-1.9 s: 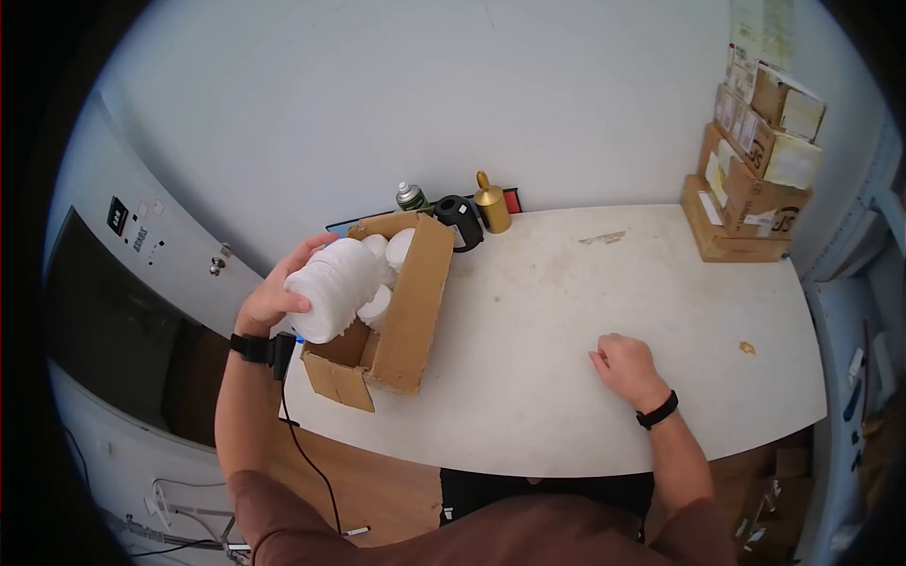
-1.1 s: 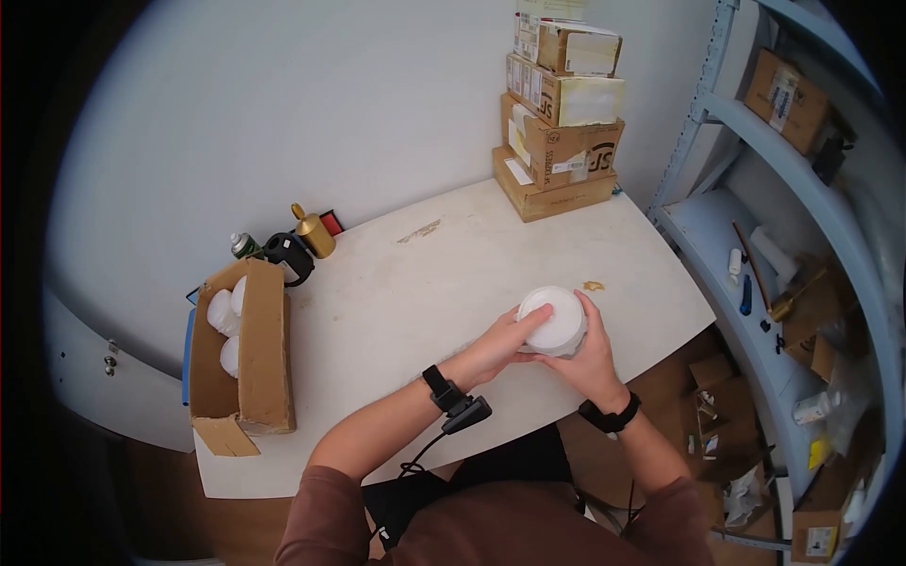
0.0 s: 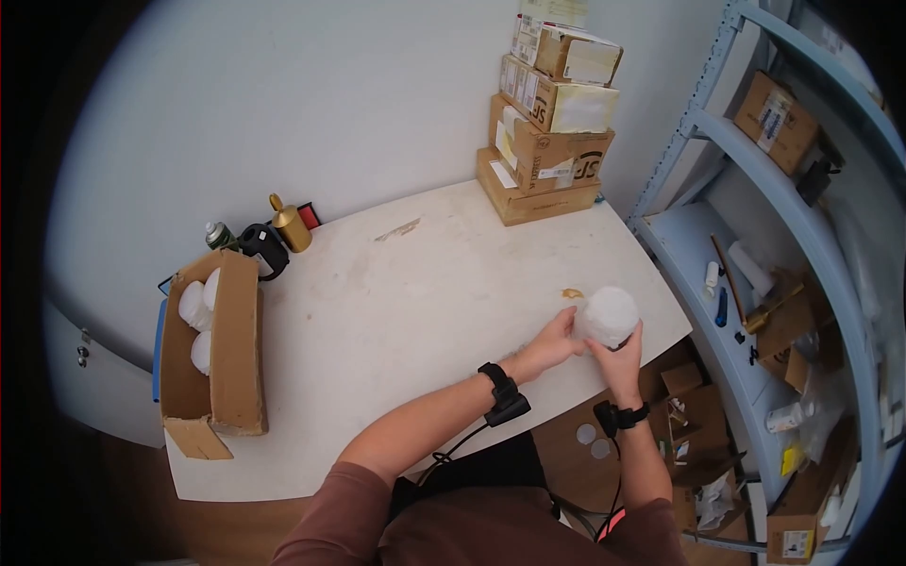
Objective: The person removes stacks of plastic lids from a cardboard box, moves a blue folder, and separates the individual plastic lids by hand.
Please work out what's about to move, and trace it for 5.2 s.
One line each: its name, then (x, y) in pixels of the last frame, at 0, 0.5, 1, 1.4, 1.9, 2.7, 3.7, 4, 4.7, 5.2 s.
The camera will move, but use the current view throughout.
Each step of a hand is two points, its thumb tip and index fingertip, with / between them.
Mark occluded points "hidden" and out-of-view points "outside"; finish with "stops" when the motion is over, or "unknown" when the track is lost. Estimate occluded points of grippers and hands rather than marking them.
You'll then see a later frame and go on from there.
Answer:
stack of white plastic lids: (607, 317) (623, 312) (636, 286) (646, 270) stops
stack of white plastic lids: (202, 352) (202, 352) (202, 352) (202, 352) (202, 352) (216, 375) (394, 384) (500, 397) (585, 281) (584, 290)
left hand: (582, 353)/(581, 307) (571, 356)/(579, 318) (457, 421)/(478, 391) (251, 434)/(255, 395) (196, 347)/(190, 334) (235, 385)/(246, 339) (399, 392)/(391, 341) (500, 394)/(492, 368) (238, 318)/(233, 285) (184, 291)/(194, 309)
right hand: (585, 341)/(620, 308) (600, 336)/(645, 302) (615, 310)/(648, 284) (631, 298)/(667, 278) (556, 358)/(575, 311) (554, 375)/(555, 339) (434, 428)/(448, 384) (488, 424)/(515, 380) (576, 304)/(598, 261) (584, 327)/(610, 280)

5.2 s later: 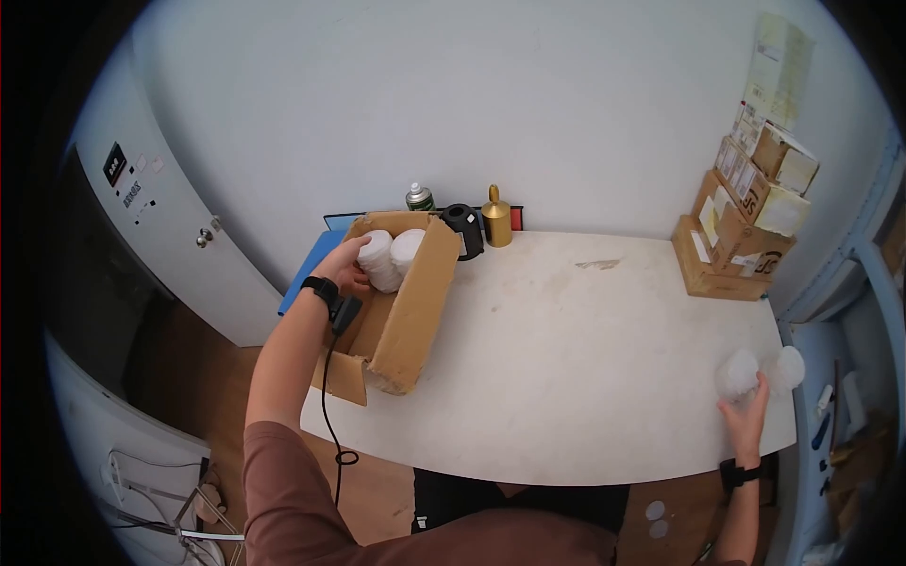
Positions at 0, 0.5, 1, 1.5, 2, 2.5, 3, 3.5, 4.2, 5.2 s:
stack of white plastic lids: (378, 259) (378, 258) (376, 254) (375, 249) (390, 263) (383, 271) (349, 237) (619, 390) (768, 424) (777, 412)
open cardboard box: (388, 303) (388, 303) (388, 303) (388, 303) (400, 310) stops
left hand: (369, 234)/(368, 253) (373, 238)/(386, 259) (365, 234)/(376, 249) (374, 229)/(377, 241) (390, 246)/(388, 264) (380, 256)/(386, 266) (342, 230)/(353, 236) (617, 387)/(617, 354) (758, 419)/(741, 416) (419, 230)/(426, 226)
right hand: (723, 408)/(758, 373) (714, 439)/(745, 402) (715, 431)/(738, 397) (708, 441)/(722, 412) (691, 439)/(700, 415) (653, 433)/(657, 410) (654, 436)/(657, 416) (628, 454)/(694, 399) (738, 433)/(780, 416) (707, 424)/(746, 401)

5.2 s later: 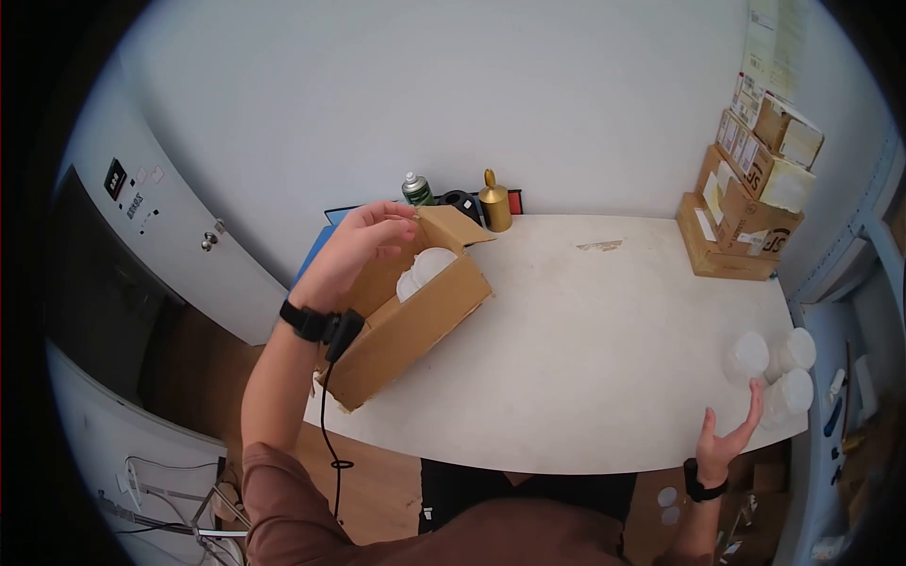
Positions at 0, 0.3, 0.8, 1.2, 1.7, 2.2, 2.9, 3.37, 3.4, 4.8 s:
stack of white plastic lids: (433, 266) (433, 269) (434, 267) (431, 270) (392, 210) (635, 425) (738, 410) stops
stack of white plastic lids: (408, 286) (408, 286) (408, 286) (408, 286) (408, 286) (408, 286) (408, 286) (408, 286) (408, 286) (565, 422)
left hand: (406, 219)/(415, 214) (434, 256)/(421, 270) (438, 265)/(425, 265) (428, 261)/(429, 270) (370, 198)/(389, 201) (632, 423)/(637, 393) (509, 296)/(520, 269) (410, 266)/(406, 266) (414, 271)/(410, 271) (561, 427)/(558, 397)
right hand: (714, 411)/(755, 387) (676, 415)/(701, 387) (692, 435)/(716, 409) (681, 430)/(703, 402) (675, 429)/(695, 401) (611, 455)/(662, 414) (714, 425)/(761, 405) (720, 435)/(758, 417) (717, 436)/(753, 417) (535, 447)/(571, 422)

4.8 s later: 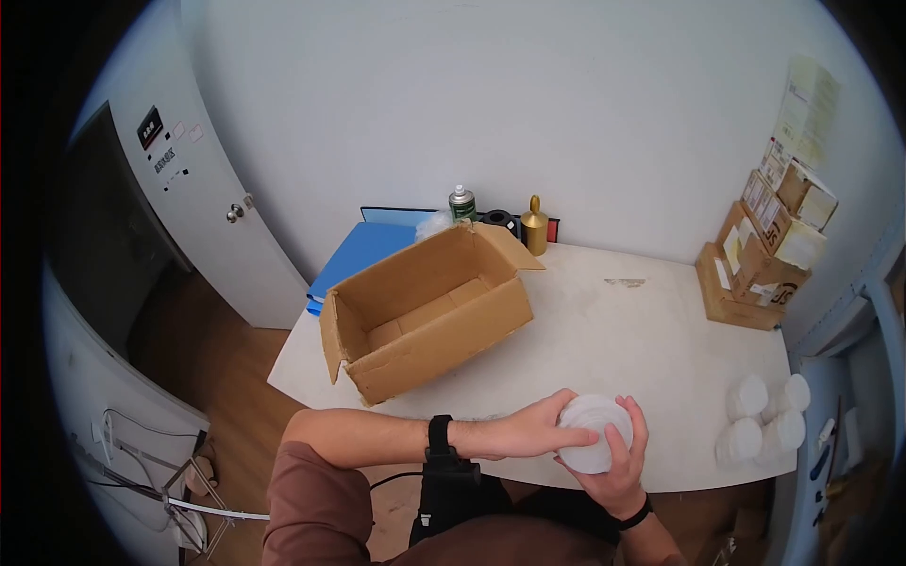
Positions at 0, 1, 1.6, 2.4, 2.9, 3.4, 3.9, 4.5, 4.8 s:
stack of white plastic lids: (593, 433) (706, 407) (713, 400) stops
open cardboard box: (428, 311) (424, 304) (408, 288) (417, 292) stops
blue folder: (357, 255) (357, 255) (357, 255) (357, 255) (353, 264) (353, 258) (295, 228) (469, 271) (603, 396)
left hand: (595, 435)/(587, 411) (398, 361)/(389, 347) (438, 324)/(440, 317) (300, 275)/(298, 265) (334, 296)/(317, 292) (319, 271)/(319, 277) (238, 259)/(242, 265) (327, 322)/(351, 307) (513, 409)/(512, 406)
right hand: (561, 456)/(610, 428) (692, 428)/(726, 395) (674, 445)/(703, 409) (662, 439)/(678, 410) (645, 449)/(656, 425) (639, 450)/(650, 427) unknown

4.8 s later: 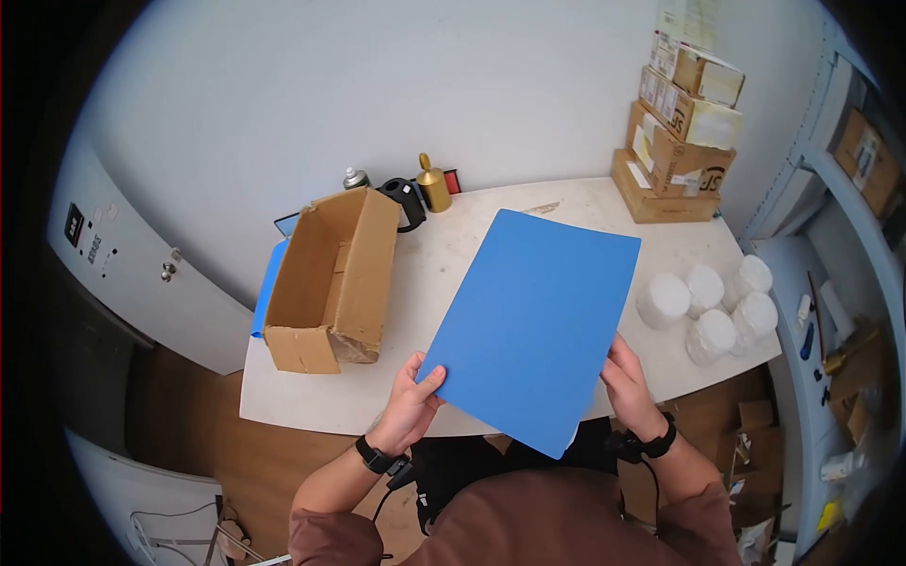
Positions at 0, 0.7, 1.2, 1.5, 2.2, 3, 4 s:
blue folder: (532, 325) (542, 319) (507, 316) (497, 317) (543, 329) (191, 274) (283, 281)
left hand: (440, 363)/(441, 360) (536, 421)/(537, 347) (450, 338)/(449, 345) (438, 347)/(442, 341) (494, 370)/(488, 350) (179, 331)/(168, 320) (262, 306)/(261, 293)
right hand: (598, 357)/(583, 326) (562, 357)/(591, 307) (582, 354)/(603, 322) (580, 354)/(602, 321) (593, 361)/(611, 315) (535, 375)/(523, 350) (535, 378)/(526, 348)

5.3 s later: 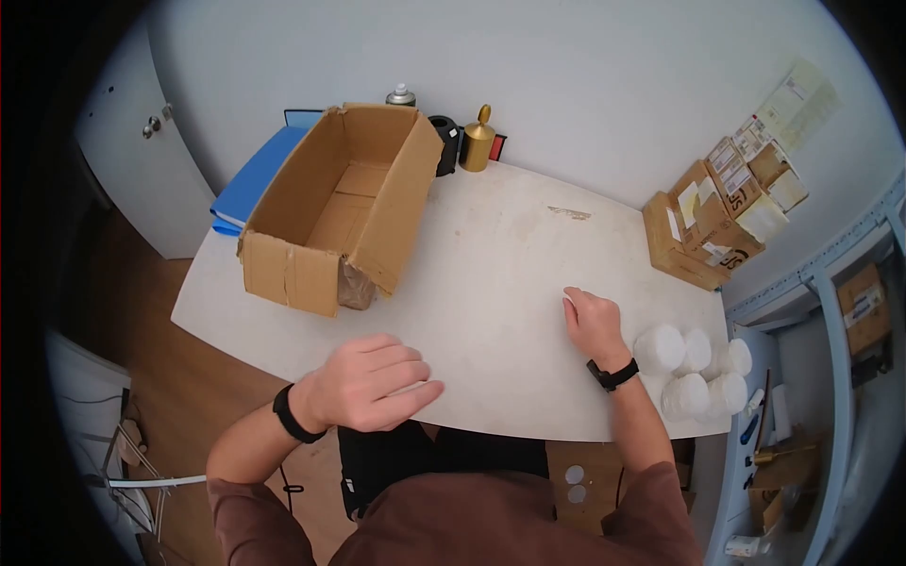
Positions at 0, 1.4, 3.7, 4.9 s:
left hand: (421, 385)/(434, 384) (505, 313)/(492, 314) unknown
right hand: (567, 300)/(567, 295) (558, 313)/(561, 315) (561, 322)/(561, 316) (557, 324)/(562, 322)

